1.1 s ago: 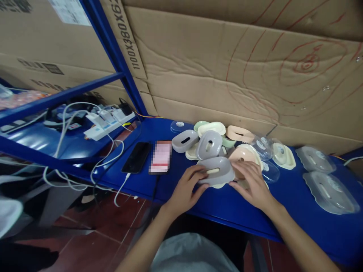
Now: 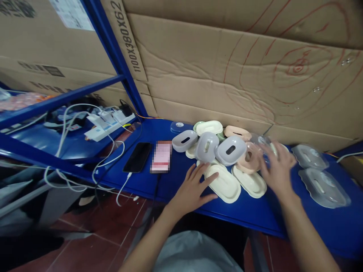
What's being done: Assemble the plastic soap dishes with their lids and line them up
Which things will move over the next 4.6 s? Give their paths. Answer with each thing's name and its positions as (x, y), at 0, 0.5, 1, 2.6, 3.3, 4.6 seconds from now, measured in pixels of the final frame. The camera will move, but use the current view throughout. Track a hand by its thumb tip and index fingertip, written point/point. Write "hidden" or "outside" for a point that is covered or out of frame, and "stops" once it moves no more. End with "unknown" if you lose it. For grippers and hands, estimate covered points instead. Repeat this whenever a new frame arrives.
clear plastic lid: (267, 153) (261, 146) (261, 146) (261, 146) (261, 146) hidden
gray slotted soap tray: (324, 188) (273, 173) (230, 159) (234, 142) (238, 154) (238, 154)
clear plastic lid: (326, 186) (274, 170) (232, 157) (253, 149) hidden hidden
gray slotted soap tray: (310, 157) (310, 157) (310, 157) (310, 157) (304, 156) (218, 127)
clear plastic lid: (311, 155) (311, 155) (311, 155) (311, 155) (305, 154) (239, 130)
left hand: (215, 193)/(217, 173) (210, 184)/(213, 171) (234, 179)/(226, 147) (219, 190)/(215, 169) (218, 188)/(218, 168) (218, 124)/(207, 112)

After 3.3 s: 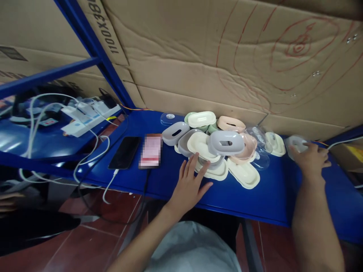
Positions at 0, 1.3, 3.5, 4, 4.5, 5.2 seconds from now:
gray slotted soap tray: (297, 147) (210, 117) (243, 119) stops
clear plastic lid: (298, 144) (233, 121) hidden hidden (257, 137) (257, 137)
left hand: (210, 181)/(210, 162) (211, 115)/(199, 101) unknown
right hand: (290, 143)/(303, 141) (227, 118)/(224, 113) (224, 127)/(219, 120) (223, 128)/(218, 121) (242, 163)/(235, 157) (248, 179)/(243, 174)

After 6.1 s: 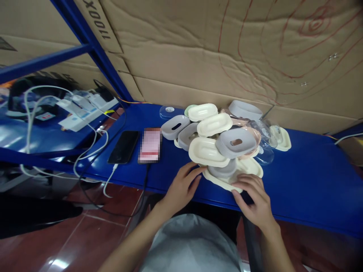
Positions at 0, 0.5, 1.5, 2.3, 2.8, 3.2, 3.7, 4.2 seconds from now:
gray slotted soap tray: (223, 171) (227, 180) (217, 167) (217, 167) (217, 167) (231, 178) (225, 187) (221, 178)
cream soap dish base: (222, 181) (222, 191) (290, 194) (308, 170) stops
gray slotted soap tray: (237, 141) (237, 141) (237, 141) (235, 151) (235, 158) (275, 181) (281, 172) (285, 175)
cream soap dish base: (208, 152) (208, 152) (197, 177) (197, 178) (206, 182) (208, 182) (202, 179) (198, 181)
left hand: (197, 176)/(205, 169) (200, 185)/(208, 179) (206, 191)/(212, 180) (190, 191)/(197, 184) (208, 196)/(219, 184) (218, 196)/(227, 184) (213, 196)/(218, 187) (196, 194)/(198, 179)
right hand: (235, 192)/(232, 187) (229, 199)/(232, 183) (273, 191)/(279, 185) (228, 177)/(225, 165) (237, 183)/(231, 175) (291, 195)/(287, 189) (271, 184)/(265, 175) (230, 196)/(224, 186)

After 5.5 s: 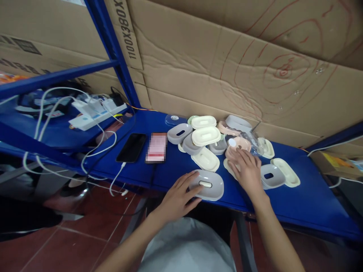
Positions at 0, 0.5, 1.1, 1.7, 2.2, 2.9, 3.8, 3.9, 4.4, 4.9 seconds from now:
gray slotted soap tray: (206, 184) (207, 183) (205, 185) (254, 173) (305, 170) (307, 172) stops
gray slotted soap tray: (271, 176) (271, 176) (271, 176) (271, 176) (271, 176) (270, 188) (222, 189) (219, 187) (209, 185) (209, 185)
clear plastic lid: (237, 146) (226, 176) (206, 182) (254, 171) (305, 167) (307, 170) stops
cream soap dish base: (231, 168) (231, 168) (231, 168) (231, 168) (231, 168) (240, 170) hidden hidden hidden hidden
left hand: (198, 198)/(204, 188) (199, 197)/(200, 177) (199, 199)/(200, 177) (198, 197)/(200, 177) (199, 194)/(203, 189) (231, 189)/(240, 183) (212, 204)/(219, 189) (209, 203)/(216, 190) (200, 198)/(204, 187) (198, 199)/(199, 176)
right hand: (231, 164)/(230, 154) (240, 175)/(239, 163) (211, 200)/(204, 183) (254, 185)/(267, 170) (308, 171)/(311, 165) (267, 203)/(266, 191) (221, 207)/(214, 195) (219, 206)/(212, 194) (237, 171)/(233, 160) (242, 169)/(242, 156)

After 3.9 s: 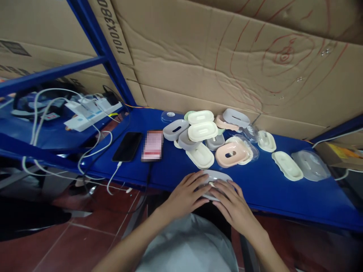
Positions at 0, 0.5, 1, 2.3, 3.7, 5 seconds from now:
cream soap dish base: (287, 165) (287, 165) (287, 165) (287, 165) (271, 172) (242, 168)
clear plastic lid: (244, 147) (244, 147) (238, 149) (210, 185) (320, 180) (320, 180)
gray slotted soap tray: (216, 184) (204, 182) (204, 182) (210, 187) (320, 182) (320, 182)
pink slotted soap tray: (230, 154) (230, 154) (230, 154) (230, 154) (230, 154) (221, 180)
cream soap dish base: (200, 155) (200, 155) (200, 155) (200, 155) (203, 176) (189, 165)
cream soap dish base: (244, 156) (244, 156) (244, 156) (244, 156) (244, 156) (221, 192)
left hand: (207, 200)/(213, 187) (197, 195)/(201, 185) (196, 196)/(195, 174) (197, 198)/(198, 173) (205, 196)/(213, 188) (210, 194)/(216, 187)
right hand: (217, 203)/(210, 191) (236, 167)/(231, 156) (240, 165)/(240, 152) (221, 203)/(219, 187) (269, 184)/(269, 176) (226, 199)/(219, 189)

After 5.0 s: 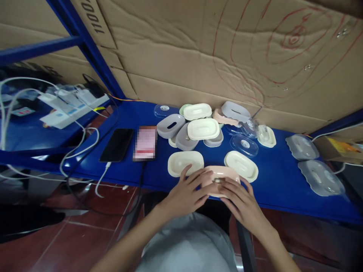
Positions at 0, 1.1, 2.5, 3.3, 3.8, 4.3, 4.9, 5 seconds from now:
cream soap dish base: (241, 165) (242, 163) (259, 176) (259, 176) (256, 182) (205, 190) (202, 189) (204, 187)
pink slotted soap tray: (220, 181) (221, 181) (214, 177) (222, 159) (228, 152) (228, 152) (266, 154) (267, 153)
cream soap dish base: (185, 163) (184, 168) (176, 164) (175, 163) (196, 175) (184, 166) (188, 161) (188, 161)
clear plastic lid: (244, 145) (244, 145) (214, 175) (224, 157) (229, 150) (229, 150) (268, 152) (269, 150)
left hand: (208, 194)/(215, 186) (180, 179)/(184, 173) (203, 188)/(206, 169) (188, 180)/(191, 166) (191, 189)/(198, 182) (189, 191)/(194, 178) (196, 194)/(201, 182) (197, 193)/(201, 181)
right hand: (224, 198)/(218, 189) (247, 178)/(247, 170) (225, 185)/(219, 168) (227, 172)/(226, 154) (252, 192)/(253, 176) (211, 196)/(207, 176) (243, 162)/(242, 147) (229, 157)/(223, 144)

